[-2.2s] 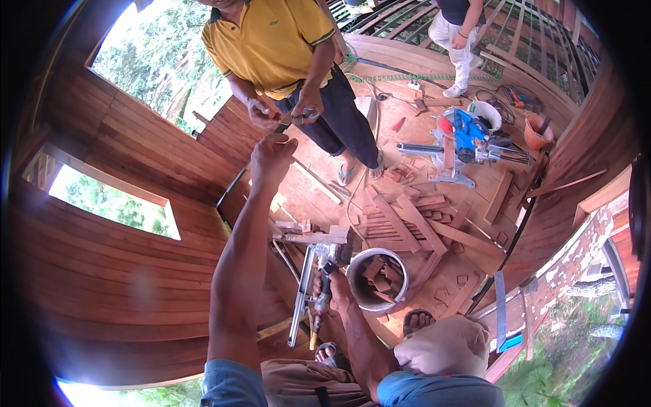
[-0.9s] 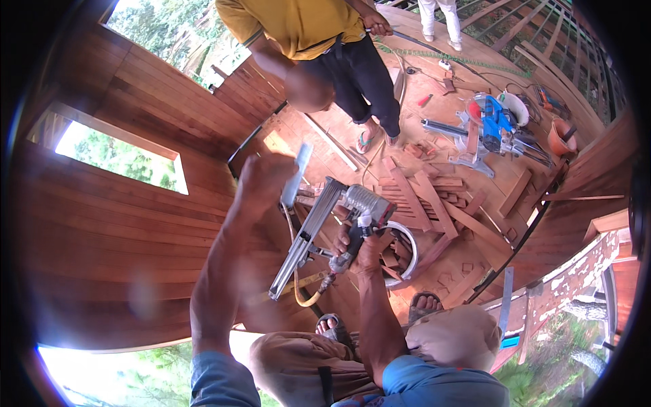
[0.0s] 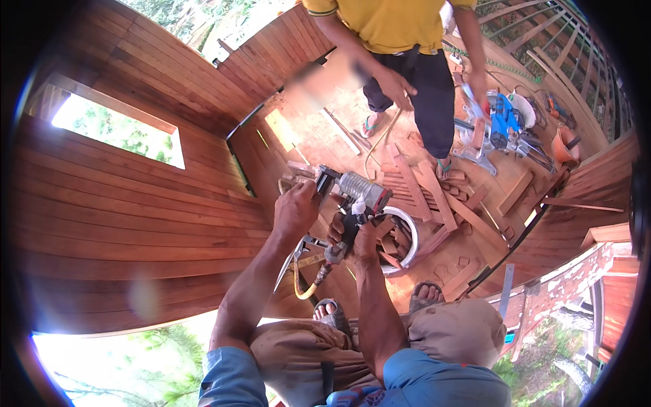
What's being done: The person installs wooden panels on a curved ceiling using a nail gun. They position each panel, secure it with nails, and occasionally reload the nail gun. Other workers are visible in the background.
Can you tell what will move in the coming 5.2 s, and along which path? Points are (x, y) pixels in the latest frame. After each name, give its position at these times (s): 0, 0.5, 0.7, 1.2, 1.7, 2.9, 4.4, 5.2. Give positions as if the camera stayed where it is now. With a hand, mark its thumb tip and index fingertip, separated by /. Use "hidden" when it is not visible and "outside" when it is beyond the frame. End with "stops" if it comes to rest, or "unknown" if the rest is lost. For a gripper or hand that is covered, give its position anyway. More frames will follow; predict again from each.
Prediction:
strip of nails: (308, 201) (310, 223) (310, 220) hidden hidden hidden hidden hidden
left hand: (317, 196)/(311, 193) (319, 202)/(312, 199) (316, 203)/(313, 195) (315, 206)/(315, 200) (313, 200)/(312, 193) (253, 269)/(255, 271) (300, 242)/(282, 237) (271, 344)/(267, 349)
right hand: (360, 206)/(334, 198) (361, 207)/(337, 199) (359, 209)/(335, 200) (358, 210)/(334, 202) (354, 211)/(331, 203) (377, 204)/(351, 192) (365, 205)/(340, 194) (362, 197)/(339, 192)

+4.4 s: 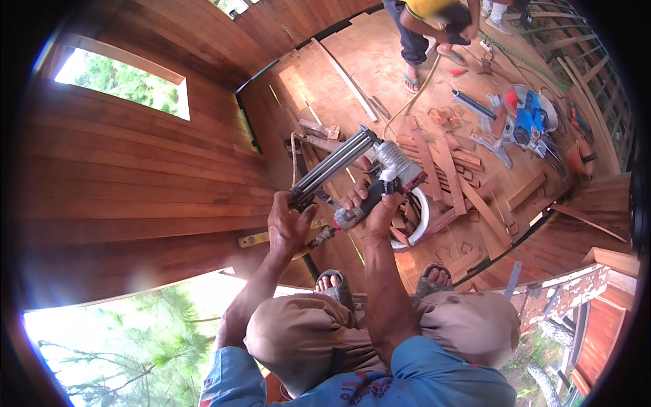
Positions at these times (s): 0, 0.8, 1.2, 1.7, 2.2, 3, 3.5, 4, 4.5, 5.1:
pneumatic nail gun: (368, 177) (371, 169) (344, 174) (333, 204) (285, 214) hidden hidden hidden hidden hidden
short wooden panel: hidden (306, 312) (306, 312) (315, 306) (278, 307) hidden hidden hidden hidden hidden
left hand: (314, 207)/(293, 199) (267, 312)/(262, 316) (261, 309)/(259, 310) (320, 319)/(309, 315) (282, 312)/(282, 311) unknown
right hand: (391, 175)/(364, 159) (389, 165)/(362, 157) (357, 169)/(337, 161) (348, 192)/(340, 220) (286, 212)/(316, 268) unknown

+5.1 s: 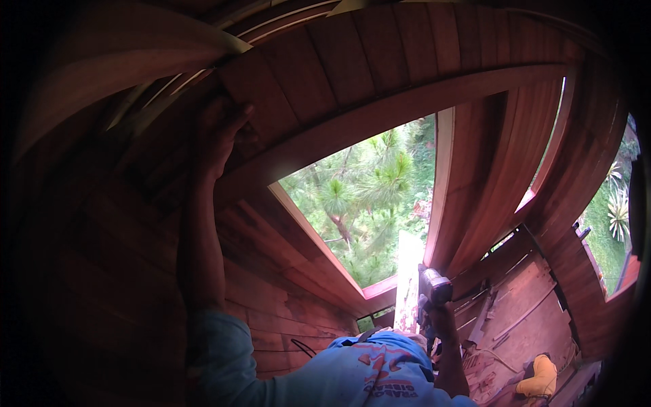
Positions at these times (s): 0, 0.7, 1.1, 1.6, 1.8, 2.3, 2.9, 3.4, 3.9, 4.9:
pneumatic nail gun: (433, 288) (434, 282) (431, 278) (425, 278) (424, 265) (378, 203) (339, 158) (344, 157) (343, 150) (324, 156)
short wooden panel: (258, 98) (260, 99) (260, 96) (260, 96) (260, 96) (262, 96) (259, 96) (264, 95) (268, 90) (270, 85)
left hand: (250, 108)/(246, 101) (253, 110)/(249, 106) (251, 108)/(248, 103) (252, 105)/(249, 109) (254, 106)/(249, 109) (258, 103)/(252, 110) (263, 103)/(255, 111) (265, 100)/(262, 107) (273, 96)/(264, 107) (276, 95)/(265, 105)
right hand: (423, 300)/(424, 304) (422, 298)/(425, 302) (420, 296)/(423, 299) (414, 294)/(417, 298) (407, 285)/(414, 289) (367, 235)/(373, 211) (318, 191)/(336, 175) (318, 188)/(337, 178) (324, 185)/(341, 175) (309, 190)/(318, 161)

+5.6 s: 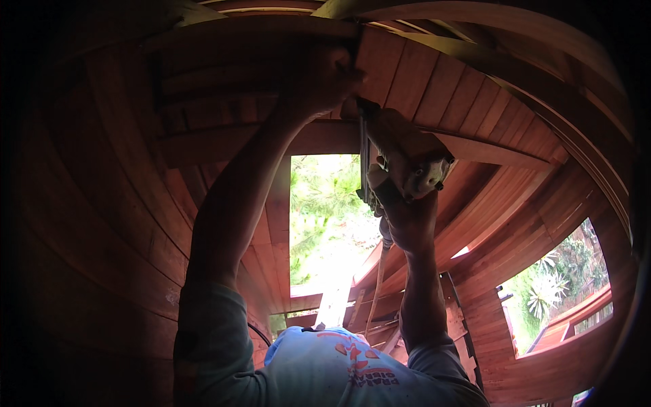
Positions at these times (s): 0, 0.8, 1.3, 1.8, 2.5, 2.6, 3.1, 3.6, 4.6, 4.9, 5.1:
pneumatic nail gun: (401, 155) (456, 109) (476, 140) (460, 137) (458, 118) (458, 118) (444, 104) (441, 96) (430, 96) stops
left hand: (364, 78)/(347, 80) (362, 79)/(348, 81) (366, 66)/(356, 67) (356, 64)/(354, 64) (350, 65)/(354, 65) (349, 66)/(353, 65) (354, 65)/(354, 65) (355, 65)/(355, 64) (355, 66)/(357, 66) stops
right hand: (373, 179)/(384, 155) (438, 129)/(440, 122) (470, 153)/(468, 146) (452, 152)/(447, 155) (443, 135)/(438, 139) (441, 135)/(435, 138) (428, 119)/(426, 134) (425, 116)/(418, 115) (410, 109)/(409, 125) (406, 105)/(405, 113) (406, 103)/(408, 122)

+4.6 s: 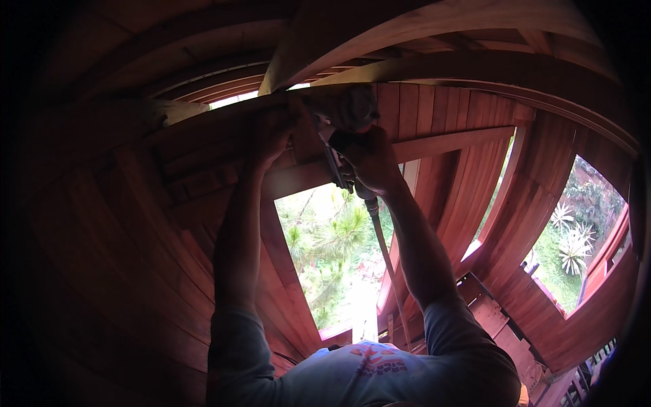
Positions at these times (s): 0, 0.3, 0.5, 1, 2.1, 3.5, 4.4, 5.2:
pneumatic nail gun: (343, 122) (339, 120) (342, 120) (395, 171) (467, 350) (450, 361) outside outside
left hand: (298, 120)/(301, 119) (298, 120)/(301, 119) (301, 119)/(302, 118) (299, 119)/(298, 120) (267, 130)/(257, 120) (384, 297)/(383, 289) (409, 386)/(412, 385) outside
right hand: (331, 138)/(337, 149) (328, 136)/(333, 141) (328, 134)/(337, 147) (388, 189)/(391, 192) (458, 353)/(452, 358) (446, 360)/(438, 367) outside outside

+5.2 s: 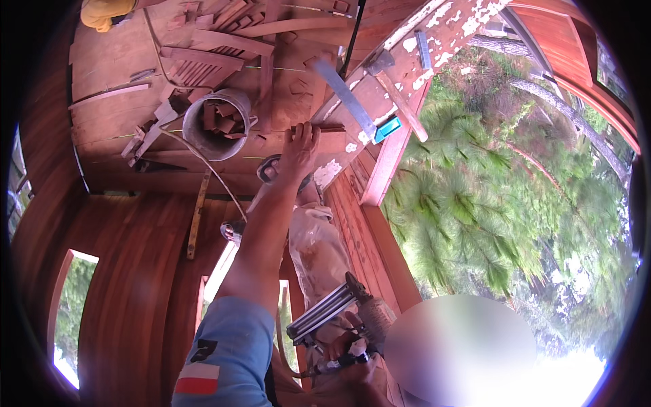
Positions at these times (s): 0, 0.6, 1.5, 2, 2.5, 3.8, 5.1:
pneumatic nail gun: (351, 321) (350, 309) (176, 400) (149, 386) (142, 382) (145, 401) outside
short wooden panel: (321, 140) (309, 204) outside outside hidden outside hidden
left hand: (310, 147)/(315, 129) (309, 209)/(287, 169) outside outside outside outside outside
right hand: (355, 324)/(348, 315) (353, 319)/(345, 307) outside/(179, 394) (145, 385)/(161, 389) (131, 380)/(138, 383) outside/(140, 394) outside

